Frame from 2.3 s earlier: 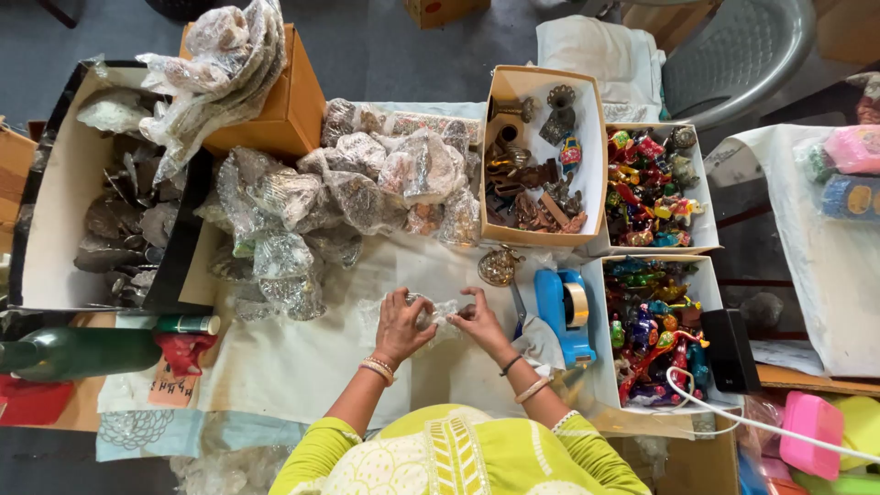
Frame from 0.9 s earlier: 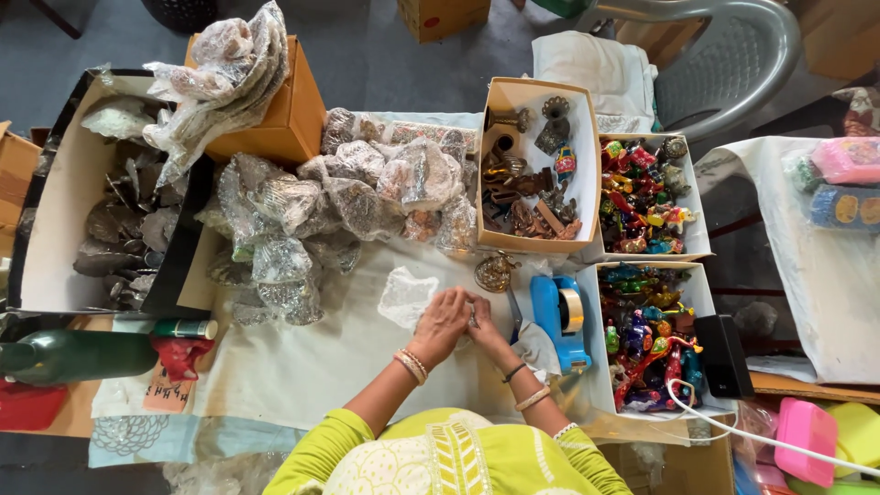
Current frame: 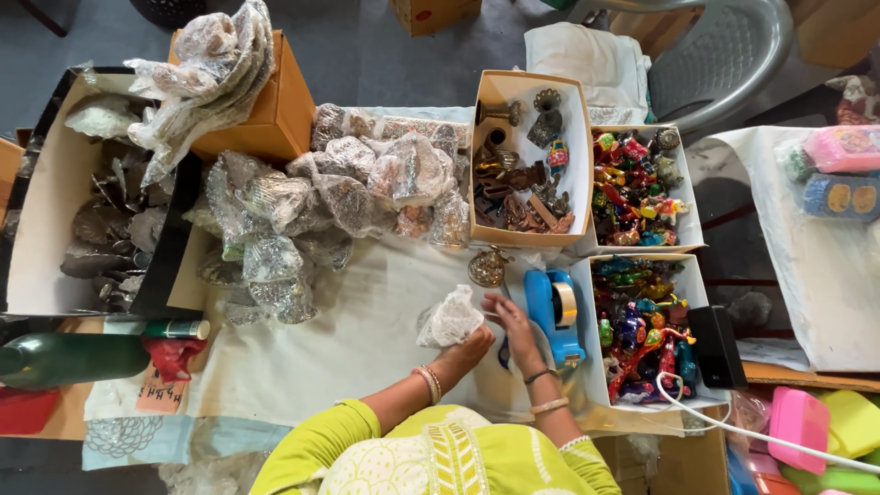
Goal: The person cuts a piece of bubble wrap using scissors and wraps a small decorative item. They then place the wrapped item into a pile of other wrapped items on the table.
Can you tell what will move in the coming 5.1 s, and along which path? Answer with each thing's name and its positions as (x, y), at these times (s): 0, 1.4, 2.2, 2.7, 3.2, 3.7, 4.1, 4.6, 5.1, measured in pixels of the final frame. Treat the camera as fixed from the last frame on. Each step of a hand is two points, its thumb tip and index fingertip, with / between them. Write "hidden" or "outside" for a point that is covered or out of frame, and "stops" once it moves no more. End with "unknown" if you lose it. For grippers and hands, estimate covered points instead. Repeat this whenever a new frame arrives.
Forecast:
silver ornament in clear plastic wrap: (451, 318) (448, 323) (451, 324) (452, 314) (445, 309) (402, 301) stops
left hand: (474, 340)/(481, 326) (464, 384)/(470, 382) (457, 354)/(462, 342) (446, 342)/(466, 322) (444, 330)/(453, 318) (381, 307)/(383, 296) (382, 313)/(381, 305) (401, 319)/(401, 312) (412, 327)/(414, 319)
right hand: (498, 306)/(488, 296) (475, 329)/(467, 313) (483, 332)/(477, 320) (462, 345)/(461, 329) (461, 341)/(463, 318) (427, 327)/(428, 300) (423, 310)/(417, 284) (419, 313)/(412, 301) (422, 315)/(424, 295)

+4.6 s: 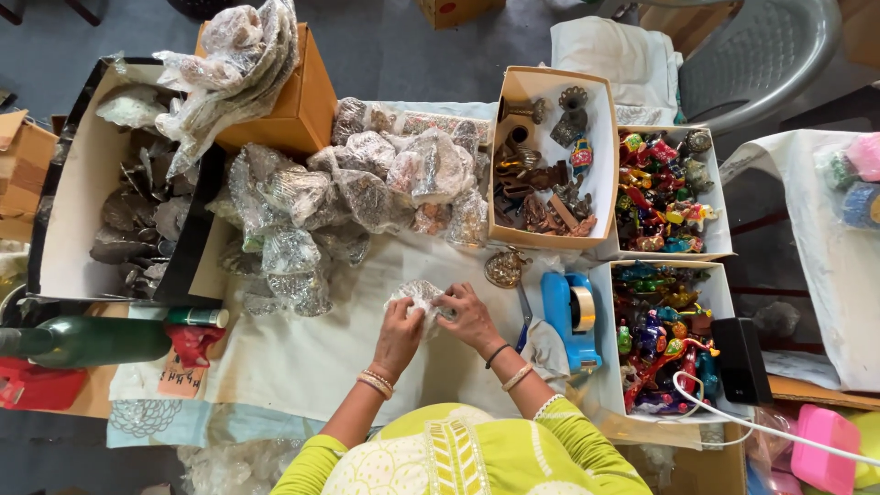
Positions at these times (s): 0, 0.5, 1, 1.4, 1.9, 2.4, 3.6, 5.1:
left hand: (421, 321)/(421, 314) (432, 329)/(434, 322) (430, 330)/(432, 324) (431, 331)/(436, 323) (431, 334)/(435, 327) (432, 327)/(435, 323) (425, 334)/(434, 314) (405, 318)/(407, 312)
right hand: (439, 316)/(432, 303) (441, 318)/(445, 298) (463, 338)/(459, 320) (461, 320)/(465, 304) (460, 313)/(457, 307) (465, 320)/(456, 311) (452, 329)/(448, 321) (450, 321)/(445, 317)

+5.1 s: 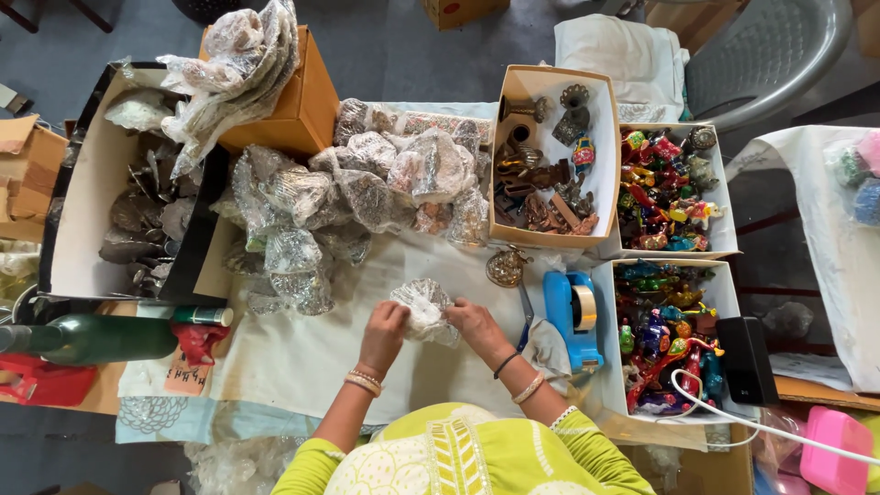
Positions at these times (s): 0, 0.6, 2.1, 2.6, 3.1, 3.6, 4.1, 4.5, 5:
strip of clear tape: hidden hidden hidden hidden hidden hidden hidden (597, 346) (609, 359)
left hand: (405, 318)/(407, 311) (420, 316)/(421, 309) (443, 346)/(447, 319) (446, 351)/(452, 324) (455, 348)/(456, 325) (457, 344)/(455, 321) stops
right hand: (450, 320)/(445, 317) (449, 321)/(443, 315) (453, 318)/(456, 301) (456, 314)/(461, 300) (459, 314)/(461, 300) (464, 313)/(465, 302) (596, 334)/(600, 331) (592, 345)/(597, 345) (600, 356)/(618, 349)

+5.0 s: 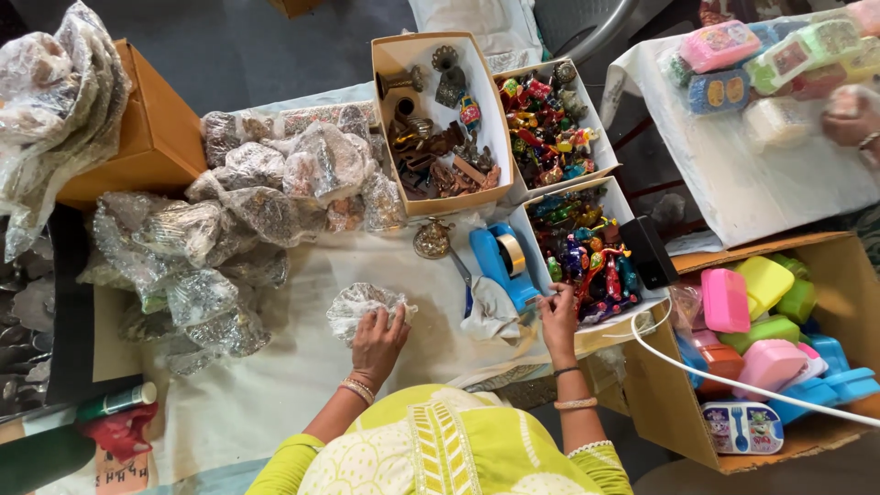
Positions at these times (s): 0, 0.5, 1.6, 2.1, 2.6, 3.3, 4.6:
silver ornament in clear plastic wrap: (366, 311) (365, 309) (363, 309) (364, 308) (365, 306) (366, 299) (363, 286)
strip of clear tape: (546, 296) (534, 308) (399, 296) (400, 305) (399, 305) hidden hidden
left hand: (406, 327)/(401, 305) (405, 326)/(399, 305) (407, 330)/(399, 309) (406, 330)/(396, 312) (406, 330)/(395, 307) (388, 327)/(396, 305) (331, 296)/(329, 274)
right hand: (538, 296)/(550, 284) (536, 303)/(535, 305) (402, 300)/(406, 292) (410, 305)/(403, 303) (412, 308)/(402, 306) (416, 297)/(409, 282) (378, 288)/(367, 282)

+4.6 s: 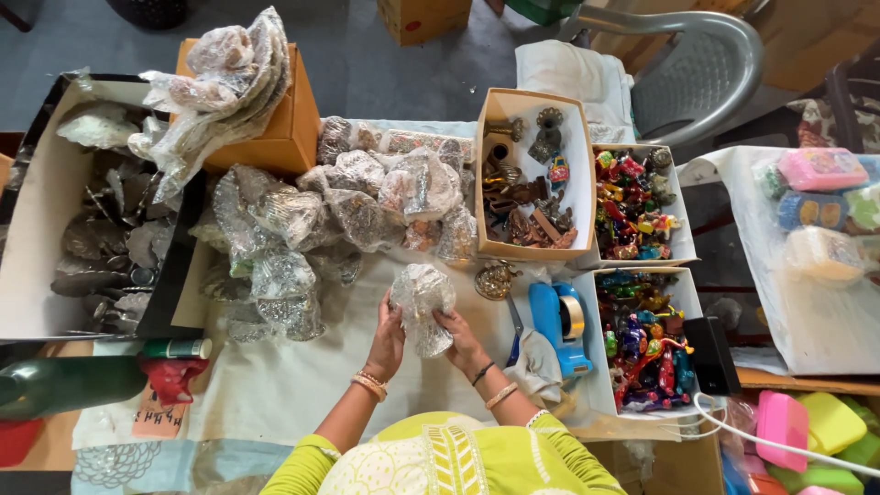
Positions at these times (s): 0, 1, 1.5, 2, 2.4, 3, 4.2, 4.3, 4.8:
silver ornament in clear plastic wrap: (424, 305) (397, 308) (287, 311) (238, 307) (243, 303) (241, 304) (239, 294) (240, 293) (231, 298)
left hand: (395, 308)/(395, 286) (364, 303)/(370, 292) (249, 316)/(249, 302) (200, 313)/(195, 304) (206, 311)/(200, 304) (211, 312)/(196, 306) (235, 323)/(229, 309) (241, 316)/(237, 307) (280, 352)/(264, 348)
right hand: (436, 311)/(426, 302) (436, 308)/(428, 302) (433, 328)/(435, 315) (433, 327)/(434, 315) (433, 325)/(434, 314) (434, 324)/(434, 313) (433, 324)/(433, 312) (433, 324)/(433, 313) (439, 326)/(440, 315)

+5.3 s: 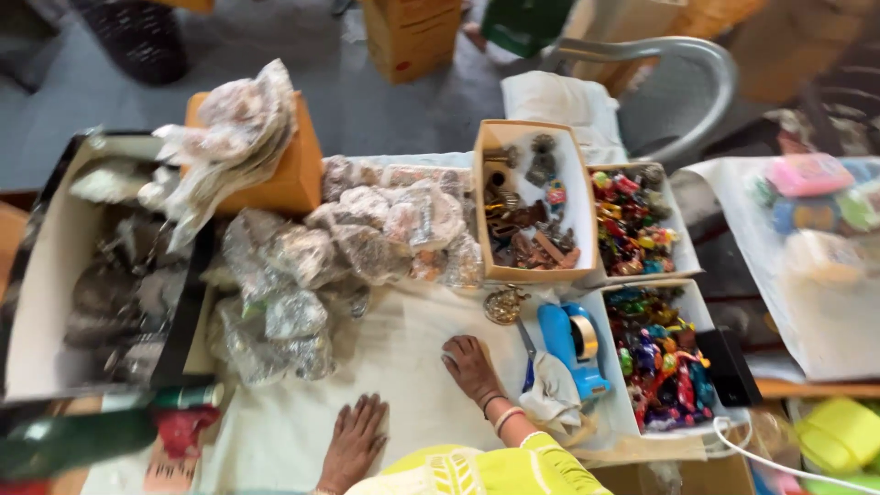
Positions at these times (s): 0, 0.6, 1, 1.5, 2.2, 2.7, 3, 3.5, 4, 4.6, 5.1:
small clear plastic sheet: hidden hidden hidden outside (306, 458) (401, 386) (415, 378) (429, 363) (438, 383) (429, 411) (439, 393)
left hand: (385, 437)/(381, 401) outside/(283, 489) outside outside (307, 486)/(287, 453) (368, 410)/(369, 404) (399, 405)/(393, 380) (422, 404)/(406, 382) (421, 397)/(418, 395) (409, 390)/(412, 390) (410, 391)/(407, 372)
right hand: (445, 359)/(445, 348) (425, 351)/(424, 339) (428, 353)/(427, 341) (437, 355)/(432, 337) (379, 419)/(365, 406) (428, 368)/(426, 368) (443, 380)/(427, 362) (455, 373)/(457, 367) (444, 378)/(458, 352) (436, 383)/(437, 381) (471, 348)/(466, 352)

